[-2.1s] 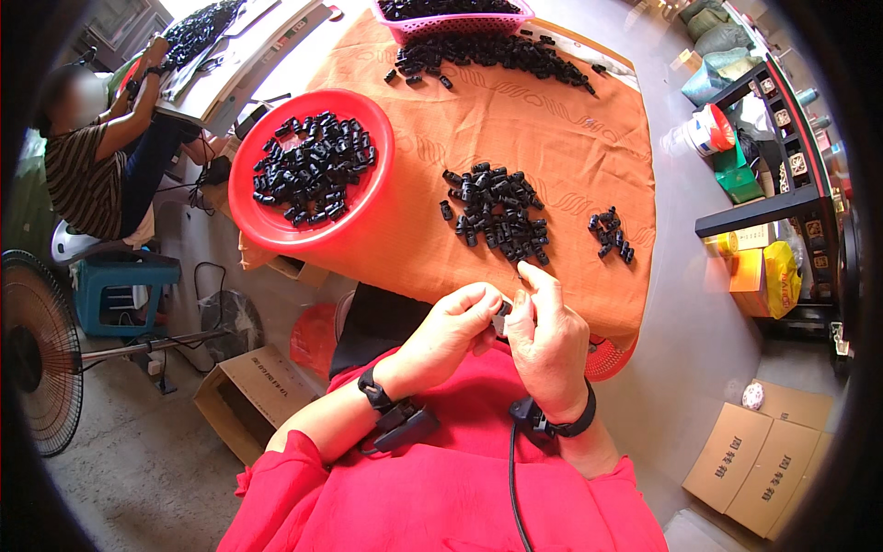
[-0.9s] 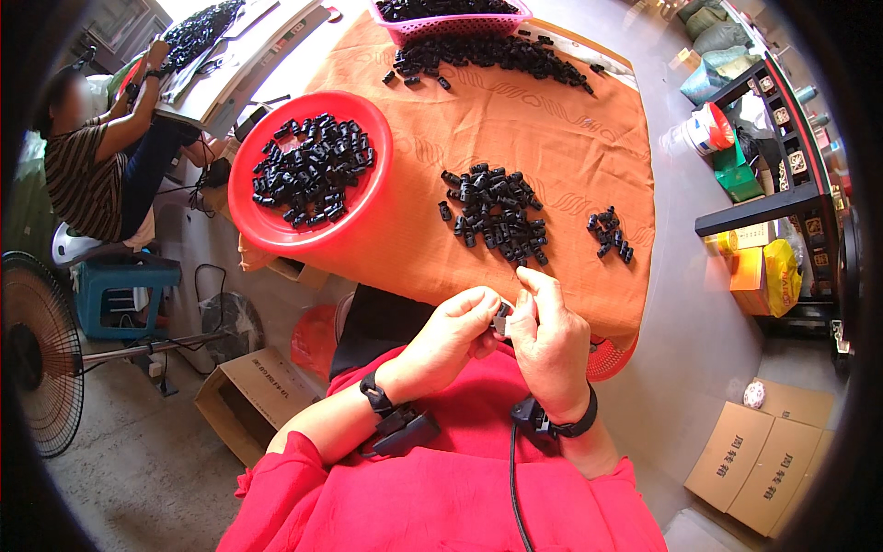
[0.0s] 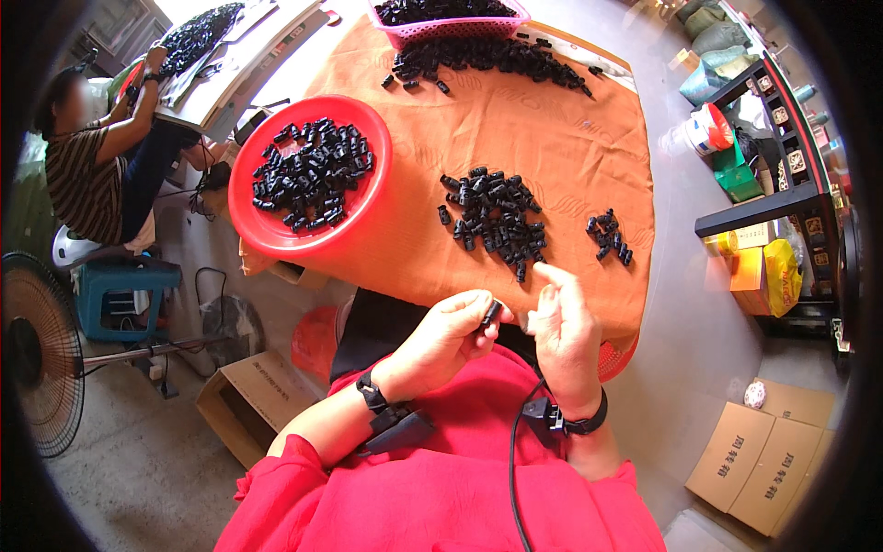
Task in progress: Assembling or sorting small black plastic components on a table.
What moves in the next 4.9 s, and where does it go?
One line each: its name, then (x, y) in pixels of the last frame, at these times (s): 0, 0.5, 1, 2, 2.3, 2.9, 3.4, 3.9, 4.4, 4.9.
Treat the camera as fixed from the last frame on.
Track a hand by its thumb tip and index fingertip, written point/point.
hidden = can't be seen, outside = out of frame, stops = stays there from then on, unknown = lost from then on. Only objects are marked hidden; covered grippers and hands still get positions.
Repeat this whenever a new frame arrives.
small metal blade: (531, 323) (508, 343) (516, 335) (520, 295) (524, 287) (512, 264) (508, 263) (500, 262) (529, 249) (505, 282)
small black plastic part: (491, 313) (494, 314) (499, 304) (510, 255) (507, 259) (509, 252) (507, 251) (500, 246) (496, 254) (494, 259)
left hand: (492, 301)/(502, 314) (490, 291)/(496, 310) (494, 282)/(500, 303) (504, 237)/(510, 260) (504, 238)/(510, 260) (502, 230)/(507, 251) (501, 232)/(506, 252) (494, 231)/(492, 251) (496, 235)/(503, 258) (494, 234)/(500, 254)
right hand: (544, 293)/(542, 270) (505, 309)/(510, 305) (517, 296)/(515, 296) (520, 258)/(520, 251) (522, 247)/(522, 245) (527, 233)/(529, 219) (524, 232)/(525, 222) (516, 233)/(518, 222) (548, 219)/(545, 209) (504, 245)/(512, 246)

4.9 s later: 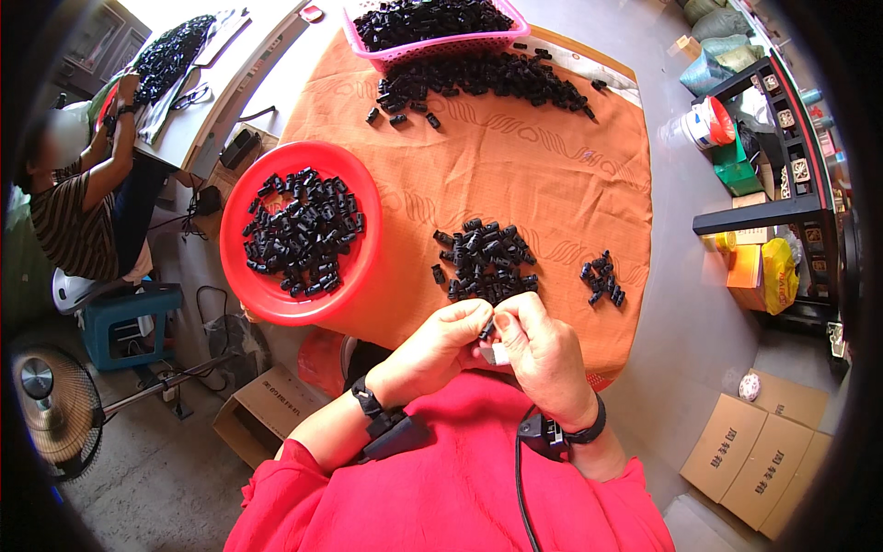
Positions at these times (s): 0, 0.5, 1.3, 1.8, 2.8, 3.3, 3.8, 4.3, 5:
round red plastic tray: (301, 233) (301, 233) (301, 233) (301, 233) (314, 221) (243, 279) (236, 360) (264, 398) (239, 423)
heap of black plastic parts: (302, 232) (302, 232) (302, 232) (302, 232) (312, 227) (239, 283) (233, 362) (261, 403) hidden
small metal blade: (497, 353) (500, 355) (522, 326) (516, 324) (513, 333) (503, 331) (512, 330) (500, 348) (481, 367)
left hand: (487, 305)/(492, 323) (490, 304)/(493, 323) (323, 223)/(294, 198) (288, 231)/(270, 209) (264, 268)/(268, 274) (224, 344)/(233, 345) (242, 407)/(250, 404) (285, 429)/(289, 423) (273, 435)/(279, 435)
right hand: (496, 319)/(504, 316) (499, 318)/(501, 318) (524, 292)/(519, 298) (521, 292)/(516, 300) (507, 303)/(501, 310) (496, 304)/(491, 311) (504, 305)/(500, 312) (488, 322)/(486, 326) (474, 344)/(472, 347)

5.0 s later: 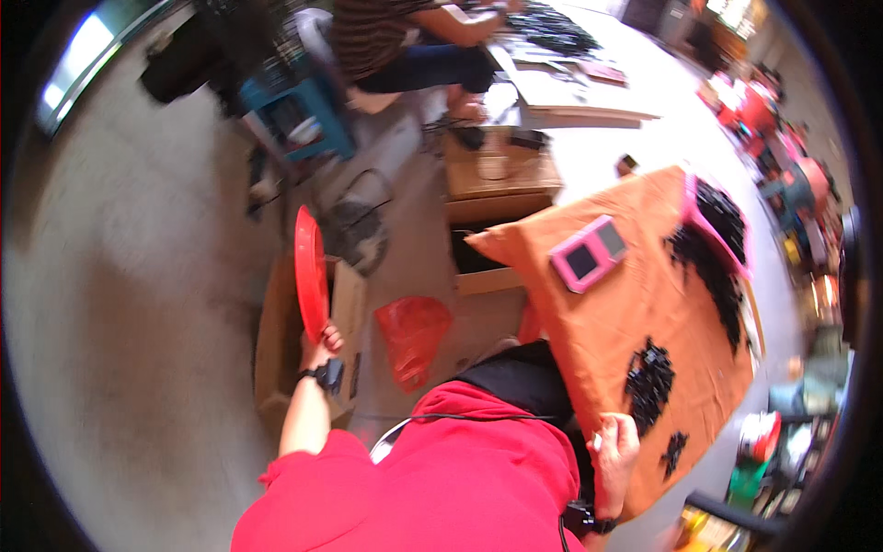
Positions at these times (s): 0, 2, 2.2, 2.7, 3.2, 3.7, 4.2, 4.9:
round red plastic tray: (310, 275) (601, 252) stops
small metal blade: (596, 440) (606, 461) (600, 458) (601, 461) (600, 449) (603, 444) stops
left hand: (321, 316)/(328, 323) (590, 336)/(603, 321) (611, 379)/(625, 371) (616, 395)/(624, 392) (631, 412)/(622, 414) (625, 411)/(629, 413) (628, 408)/(633, 412) (625, 412)/(626, 416)
right hand: (611, 421)/(603, 422) (625, 449)/(617, 449) (620, 444)/(614, 443) (621, 448)/(615, 447) (620, 438)/(613, 440) (619, 433)/(623, 425) (619, 426)/(629, 416) (616, 428)/(629, 421)

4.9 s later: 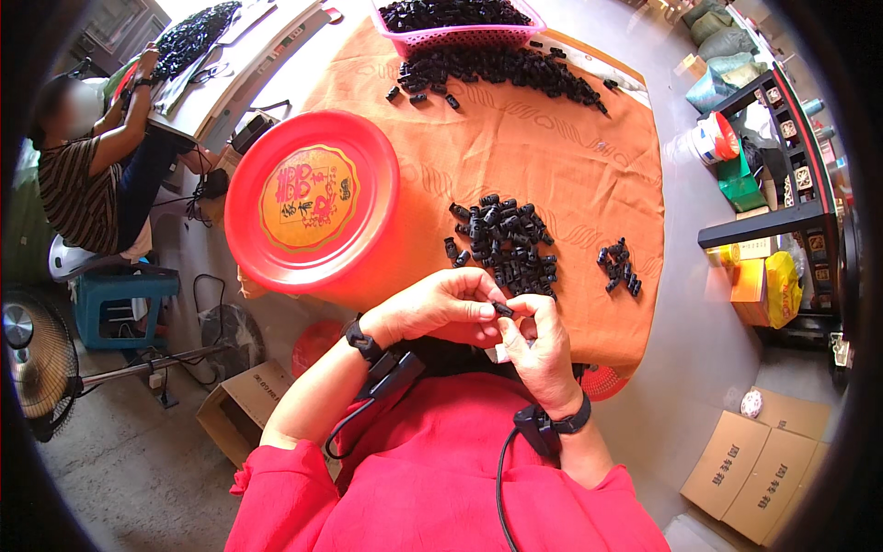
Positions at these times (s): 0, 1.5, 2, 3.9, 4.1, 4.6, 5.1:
small metal blade: (499, 353) (510, 360) (513, 364) (518, 376) (521, 369) (526, 375) (517, 383)
small black plastic part: (502, 309) (502, 322) (506, 329) (596, 302) stops
small black plastic part: (462, 258) (462, 258) (462, 258) (511, 338) (515, 333) (518, 338) (513, 343)
left hand: (491, 306)/(501, 304) (503, 306)/(512, 328) (503, 310)/(510, 325) (500, 330)/(504, 328) (502, 337)/(506, 325) (506, 337)/(510, 330) (502, 332)/(510, 340)
right hand: (504, 324)/(509, 306) (516, 326)/(512, 312) (515, 331)/(510, 318) (522, 339)/(521, 331) (526, 335)/(526, 326) (531, 336)/(526, 330) (523, 344)/(521, 335)

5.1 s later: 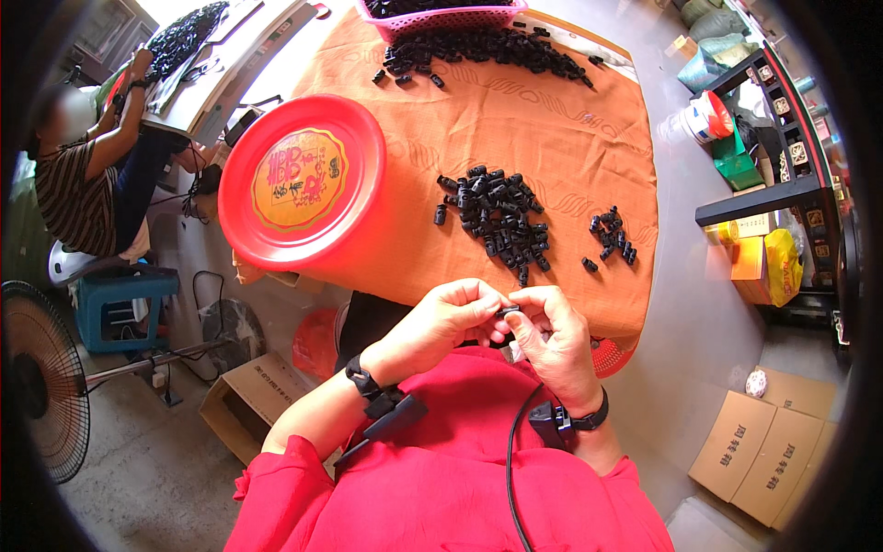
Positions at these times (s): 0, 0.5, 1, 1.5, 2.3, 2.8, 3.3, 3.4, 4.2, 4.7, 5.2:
small metal blade: (513, 352) (514, 355) (497, 368) (504, 341) (500, 355) (504, 365) (497, 361) (496, 361) (495, 332) stops
right hand: (517, 311)/(514, 303) (514, 316)/(513, 300) (494, 336)/(499, 296) (515, 309)/(516, 281) (499, 327)/(503, 301) (494, 337)/(498, 297) (496, 333)/(503, 297) (496, 333)/(504, 296) (514, 302)/(518, 269) stops

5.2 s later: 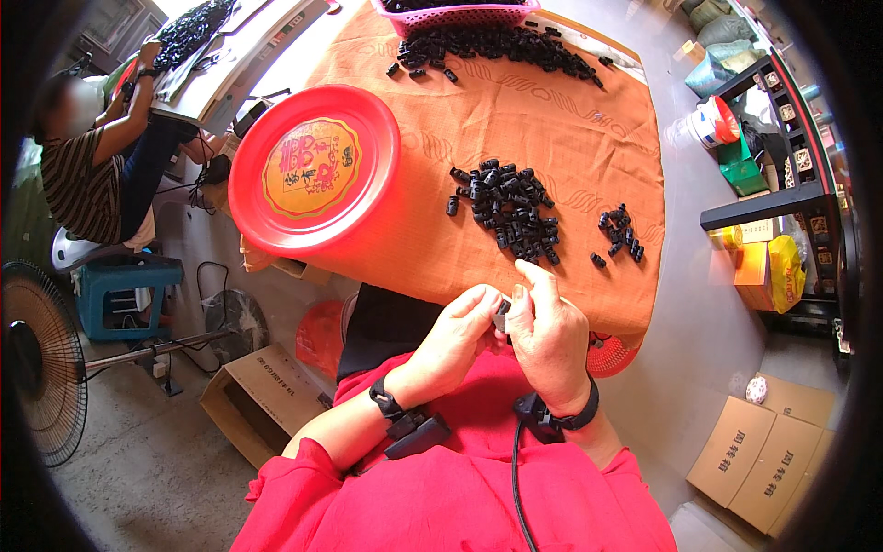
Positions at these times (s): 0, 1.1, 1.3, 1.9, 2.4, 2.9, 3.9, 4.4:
small metal blade: (501, 322) (501, 319) (538, 300) (502, 326) (498, 322) (496, 321) (509, 302) (519, 278)
small black plastic part: (504, 306) (501, 306) (495, 316) (499, 310) (497, 307) (495, 306) (511, 286) (508, 283)
left hand: (495, 295)/(504, 312) (492, 293)/(501, 310) (494, 297)/(502, 315) (491, 292)/(504, 312) (488, 294)/(498, 311) (488, 295)/(498, 309) (504, 272)/(510, 289) (506, 260)/(511, 278)
right hand: (520, 292)/(524, 264) (520, 294)/(524, 273) (550, 280)/(552, 262) (520, 295)/(522, 283) (516, 291)/(516, 285) (516, 292)/(517, 283) (527, 269)/(527, 261) (538, 254)/(537, 243)

